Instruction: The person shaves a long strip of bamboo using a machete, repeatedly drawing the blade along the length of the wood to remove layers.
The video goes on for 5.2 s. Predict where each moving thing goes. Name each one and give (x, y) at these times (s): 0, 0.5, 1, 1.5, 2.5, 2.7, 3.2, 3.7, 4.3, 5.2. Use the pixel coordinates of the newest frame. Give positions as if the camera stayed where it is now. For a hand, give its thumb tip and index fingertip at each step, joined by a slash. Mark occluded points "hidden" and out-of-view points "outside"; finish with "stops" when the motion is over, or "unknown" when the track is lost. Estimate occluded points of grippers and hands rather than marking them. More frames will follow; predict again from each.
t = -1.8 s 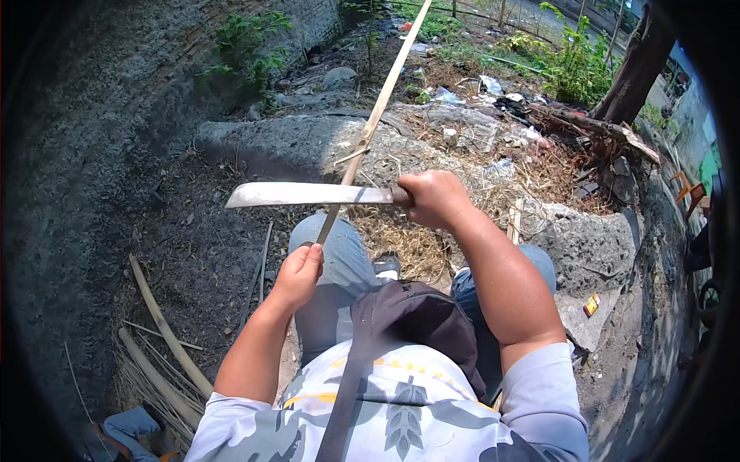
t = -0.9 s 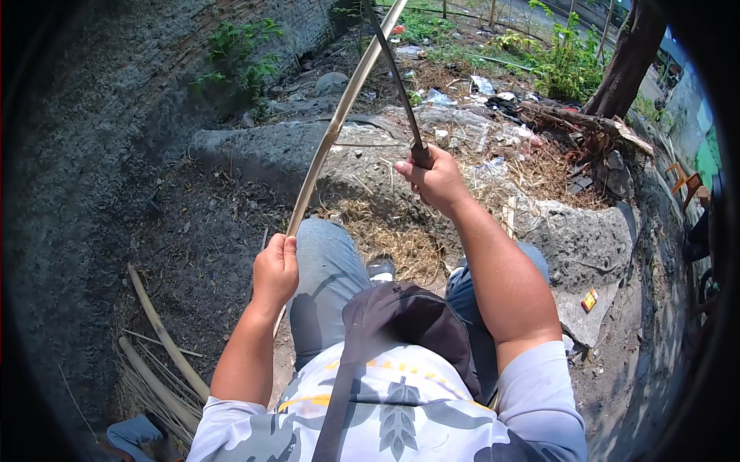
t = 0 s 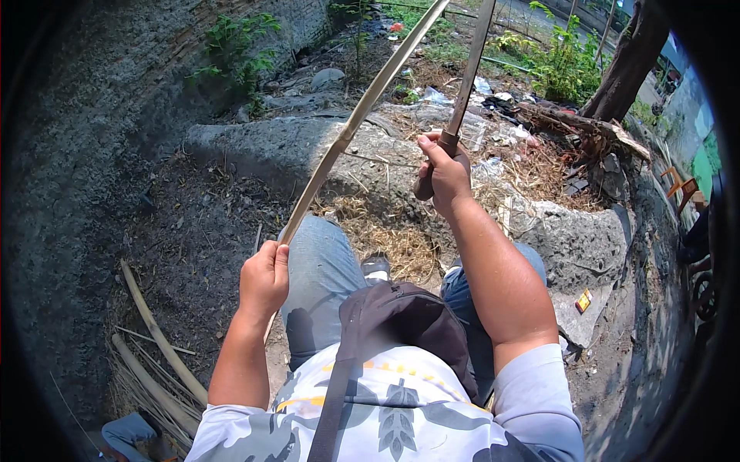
machete with brown handle: (468, 81) (430, 80) (403, 83) (458, 81) (462, 99) (463, 98) (463, 95) (459, 95) (436, 95) (420, 92)
long bamboo strip: (332, 156) (333, 156) (347, 156) (359, 158) (367, 155) (369, 158) (375, 166) (368, 161) (340, 155) (367, 156)
left hand: (285, 245)/(281, 258) (291, 243)/(290, 253) (303, 240)/(298, 240) (312, 243)/(308, 246) (315, 236)/(321, 254) (319, 241)/(323, 262) (331, 257)/(327, 276) (326, 247)/(329, 267) (289, 242)/(298, 263) (307, 239)/(310, 249)
right hand: (421, 139)/(425, 141) (401, 150)/(404, 155) (377, 164)/(387, 166) (405, 147)/(409, 153) (423, 142)/(427, 137) (425, 144)/(430, 135) (427, 148)/(431, 137) (426, 139)/(426, 139) (404, 147)/(408, 146) (393, 151)/(399, 142)

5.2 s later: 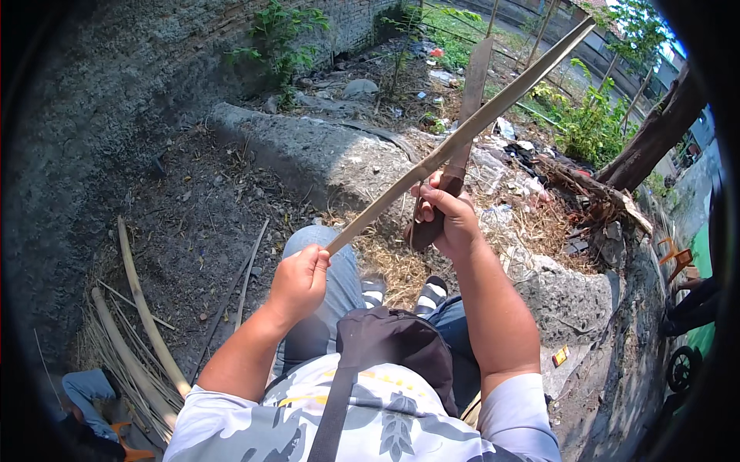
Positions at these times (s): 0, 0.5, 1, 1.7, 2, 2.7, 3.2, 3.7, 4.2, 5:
machete with brown handle: (464, 141) (431, 143) (422, 136) (427, 142) (404, 131) (387, 131) (397, 138) (387, 143) (422, 138) (330, 155)
long bamboo strip: (399, 188) (398, 188) (376, 189) (381, 190) (364, 192) (360, 197) (359, 195) (354, 202) (280, 176) (323, 189)
left hand: (325, 253)/(325, 262) (313, 247)/(312, 247) (298, 260)/(298, 265) (317, 251)/(314, 253) (311, 254)/(312, 262) (309, 261)/(314, 276) (306, 257)/(308, 267) (305, 269)/(311, 285) (267, 250)/(275, 263) (302, 240)/(303, 255)
right hand: (426, 191)/(432, 182) (423, 185)/(419, 185) (402, 195)/(403, 185) (393, 192)/(406, 186) (381, 191)/(391, 184) (373, 196)/(370, 196) (373, 199)/(385, 190) (366, 203)/(382, 200) (405, 181)/(418, 188) (392, 206)/(393, 194)

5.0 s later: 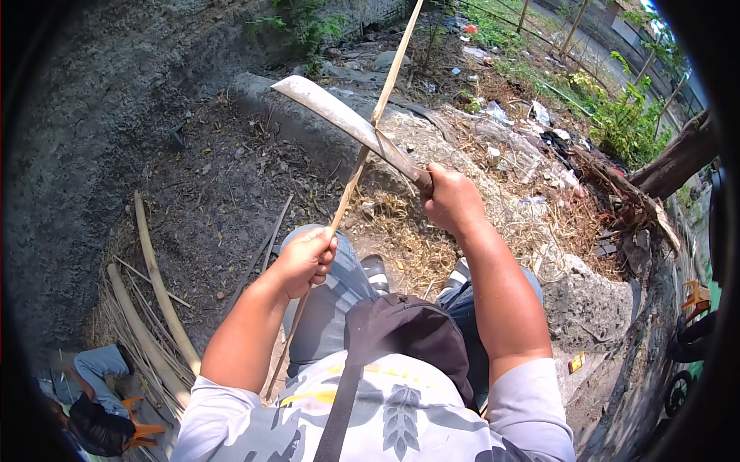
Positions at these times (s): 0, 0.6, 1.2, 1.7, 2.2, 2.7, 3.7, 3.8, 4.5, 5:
machete with brown handle: (365, 134) (342, 191) (341, 177) (368, 153) (362, 161) (370, 181) (360, 152) (368, 145) (364, 155) (349, 214)
long bamboo strip: (356, 173) (363, 173) (360, 176) (366, 188) (364, 189) (367, 194) (360, 179) (362, 175) (365, 179) (355, 175)
left hand: (331, 229)/(331, 247) (328, 238)/(328, 255) (324, 245)/(322, 261) (322, 251)/(321, 268) (320, 255)/(320, 270) (327, 264)/(327, 278) (310, 259)/(311, 277) stops
right hand: (432, 196)/(433, 183) (418, 210)/(419, 199) (405, 223)/(408, 214) (427, 177)/(435, 178) (424, 211)/(417, 197) (429, 195)/(431, 190) (421, 198)/(421, 191) (400, 220)/(404, 211) (426, 212)/(422, 204) (413, 208)/(413, 200)

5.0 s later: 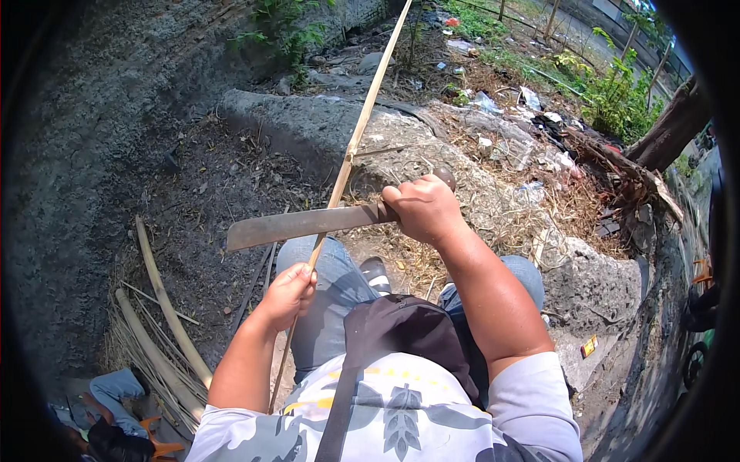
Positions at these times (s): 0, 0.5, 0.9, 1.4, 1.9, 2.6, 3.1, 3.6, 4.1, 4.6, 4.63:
machete with brown handle: (341, 217) (347, 159) (341, 197) (344, 156) (356, 157) (358, 158) (343, 172) (343, 185) (347, 166) (356, 174) (358, 176)
long bamboo strip: (342, 178) (346, 183) (347, 184) (351, 185) (346, 180) (361, 184) (351, 190) (350, 204) (349, 188) stops
left hand: (309, 266)/(313, 281) (310, 270)/(314, 285) (306, 272)/(308, 288) (309, 275)/(312, 291) (305, 270)/(308, 286) (306, 273)/(308, 290) (316, 280)/(318, 289) (318, 264)/(324, 278) (315, 248)/(311, 265) (307, 247)/(300, 260) (304, 247)/(299, 260)
right hand: (405, 205)/(403, 196) (399, 218)/(403, 206) (405, 192)/(406, 190) (407, 211)/(401, 199) (425, 188)/(428, 181) (421, 193)/(422, 184) (413, 191)/(416, 184) (415, 217)/(409, 206) (415, 199)/(416, 190) stops

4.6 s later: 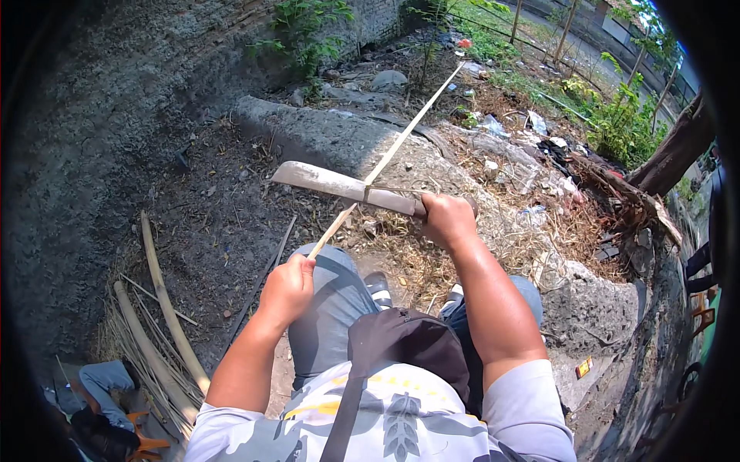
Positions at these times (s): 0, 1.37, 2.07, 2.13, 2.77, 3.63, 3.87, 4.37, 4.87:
machete with brown handle: (367, 194) (345, 213) (342, 219) (353, 215) (347, 213) (465, 137) (497, 135) (357, 184) (394, 151)
long bamboo strip: (354, 206) (358, 200) (357, 204) (361, 207) (362, 202) (338, 210) (312, 201) (360, 194) (358, 197)
left hand: (312, 259)/(305, 271) (310, 262)/(302, 272) (314, 267)/(309, 276) (314, 268)/(309, 276) (317, 265)/(312, 276) (291, 286)/(288, 294) (276, 282)/(276, 290) (310, 270)/(306, 274) (306, 280)/(305, 288)
right hand: (423, 215)/(424, 211) (406, 230)/(405, 223) (406, 231)/(406, 224) (417, 219)/(417, 214) (415, 230)/(415, 221) (469, 189)/(475, 189) (481, 184)/(484, 188) (418, 214)/(419, 205) (440, 195)/(442, 188)

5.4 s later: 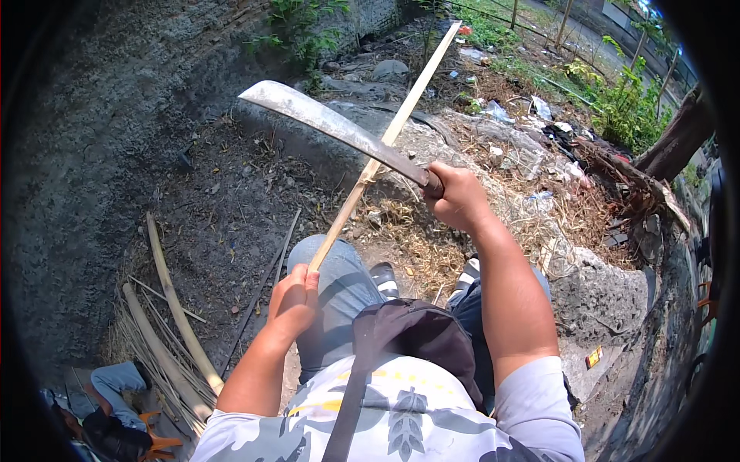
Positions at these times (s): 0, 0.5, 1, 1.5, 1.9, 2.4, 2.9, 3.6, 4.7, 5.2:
machete with brown handle: (361, 140) (346, 164) (344, 181) (333, 194) (328, 191) (346, 144) (372, 109) (346, 174) (347, 178) (464, 112)
long bamboo strip: (356, 194) (380, 203) (381, 200) (372, 211) (369, 209) (369, 199) (368, 202) (359, 192) (354, 190) (348, 199)
left hand: (312, 271)/(309, 277) (326, 281)/(318, 283) (327, 280)/(319, 284) (329, 283)/(316, 291) (319, 279)/(310, 284) (322, 275)/(317, 278) (309, 275)/(309, 290) (320, 266)/(325, 282) (319, 265)/(324, 280) (306, 282)/(310, 295)
right hand: (430, 192)/(429, 178) (417, 204)/(413, 190) (399, 214)/(409, 201) (402, 219)/(401, 203) (393, 221)/(396, 206) (386, 208)/(397, 198) (393, 199)/(401, 196) (411, 205)/(420, 198) (412, 203)/(418, 195) (455, 171)/(458, 173)

